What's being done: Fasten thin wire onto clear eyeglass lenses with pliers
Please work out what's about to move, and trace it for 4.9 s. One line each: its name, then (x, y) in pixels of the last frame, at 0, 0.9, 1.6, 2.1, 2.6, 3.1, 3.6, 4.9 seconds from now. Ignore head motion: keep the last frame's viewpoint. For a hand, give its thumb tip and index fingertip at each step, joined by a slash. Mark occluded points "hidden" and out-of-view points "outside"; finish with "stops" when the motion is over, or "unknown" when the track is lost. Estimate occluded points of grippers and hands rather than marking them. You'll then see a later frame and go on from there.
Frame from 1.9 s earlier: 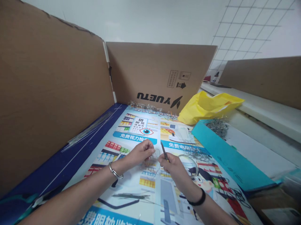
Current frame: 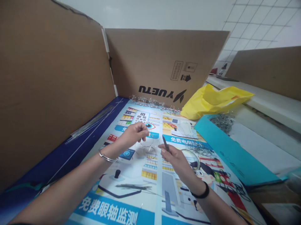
needle-nose pliers with yellow handles: (167, 148) (151, 156) (156, 154) (167, 148) (165, 149) (163, 151) (162, 153) (166, 149)
clear eyeglass lens with thin wire: (148, 145) (132, 132) (132, 137) (147, 149) (149, 148) (149, 153) (149, 154) (149, 149)
left hand: (150, 132)/(147, 133) (136, 123)/(133, 124) (139, 126)/(136, 128) (149, 142)/(144, 142) (151, 138)/(148, 140) (150, 147)/(149, 147) (150, 147)/(149, 148) (152, 139)/(149, 144)
right hand: (163, 150)/(160, 148) (152, 157)/(154, 157) (157, 155)/(160, 157) (166, 149)/(168, 150) (165, 150)/(167, 152) (158, 153)/(163, 158) (157, 155)/(161, 160) (164, 150)/(164, 150)

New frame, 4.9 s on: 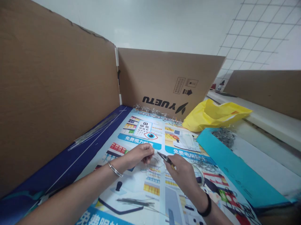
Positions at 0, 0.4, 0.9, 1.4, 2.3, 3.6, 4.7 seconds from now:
left hand: (156, 150)/(152, 155) (157, 151)/(151, 157) (157, 151)/(150, 157) (157, 152)/(151, 158) (152, 160)/(152, 161) stops

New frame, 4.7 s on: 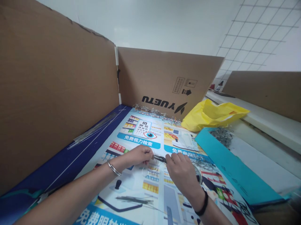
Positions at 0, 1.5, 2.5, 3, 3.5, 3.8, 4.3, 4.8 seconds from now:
clear eyeglass lens with thin wire: (152, 162) (151, 163) (147, 167) (148, 168) (152, 162) stops
right hand: (170, 161)/(167, 159) (168, 162)/(168, 163) (167, 162)/(167, 164) (168, 162)/(167, 166) (166, 163)/(166, 165) (166, 164)/(167, 168) (167, 163)/(165, 165) (168, 163)/(165, 162)

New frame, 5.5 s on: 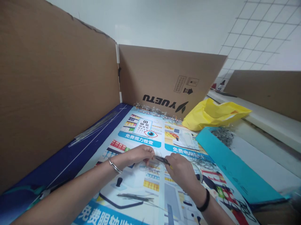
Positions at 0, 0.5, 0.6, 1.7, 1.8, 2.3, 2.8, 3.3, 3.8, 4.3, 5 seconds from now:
right hand: (168, 163)/(167, 163) (169, 163)/(168, 164) (168, 163)/(168, 164) (168, 163)/(168, 164) (169, 163)/(168, 165) (169, 164)/(169, 167) (170, 165)/(170, 168) (166, 165)/(169, 169) (164, 164)/(170, 170) (167, 165)/(168, 168) (166, 166)/(170, 171)

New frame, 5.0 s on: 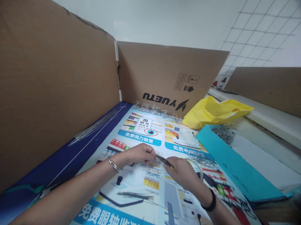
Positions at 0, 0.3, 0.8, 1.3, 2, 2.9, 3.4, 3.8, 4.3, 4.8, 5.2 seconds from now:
needle-nose pliers with yellow handles: (166, 162) (168, 161) (171, 159) (172, 159) (168, 161) stops
clear eyeglass lens with thin wire: (153, 162) (154, 161) (153, 161) (154, 162) (153, 168) stops
left hand: (154, 160)/(154, 161) (155, 158)/(155, 159) (155, 158)/(154, 160) (156, 160)/(153, 162) (157, 163)/(154, 164) (155, 167)/(153, 168) (155, 165)/(154, 167) (155, 165)/(153, 166) (155, 165)/(154, 166) (155, 164)/(153, 166) (155, 162)/(155, 164)
right hand: (167, 165)/(170, 170) (166, 162)/(170, 168) (174, 160)/(172, 160) (175, 159)/(172, 159) (170, 161)/(168, 162) (173, 161)/(172, 164) (173, 161)/(172, 165) (173, 163)/(172, 167) stops

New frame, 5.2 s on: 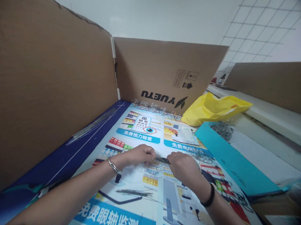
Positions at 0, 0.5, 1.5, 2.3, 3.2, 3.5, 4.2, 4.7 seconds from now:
needle-nose pliers with yellow handles: (166, 161) (169, 158) (171, 155) (168, 156) (167, 155) (167, 156) (166, 157) (166, 158)
clear eyeglass lens with thin wire: (152, 165) (154, 161) (155, 153) (154, 155) (154, 157) (154, 157) stops
left hand: (154, 160)/(154, 162) (155, 157)/(154, 159) (152, 149)/(154, 153) (154, 150)/(157, 152) (152, 152)/(156, 156) (152, 154)/(155, 158) (152, 154)/(153, 158) (154, 155)/(153, 158)
right hand: (172, 161)/(171, 164) (170, 159)/(171, 162) (173, 156)/(174, 158) (173, 157)/(170, 154) (174, 156)/(170, 152) (173, 155)/(170, 152) (172, 158)/(170, 156) (173, 160)/(171, 161)

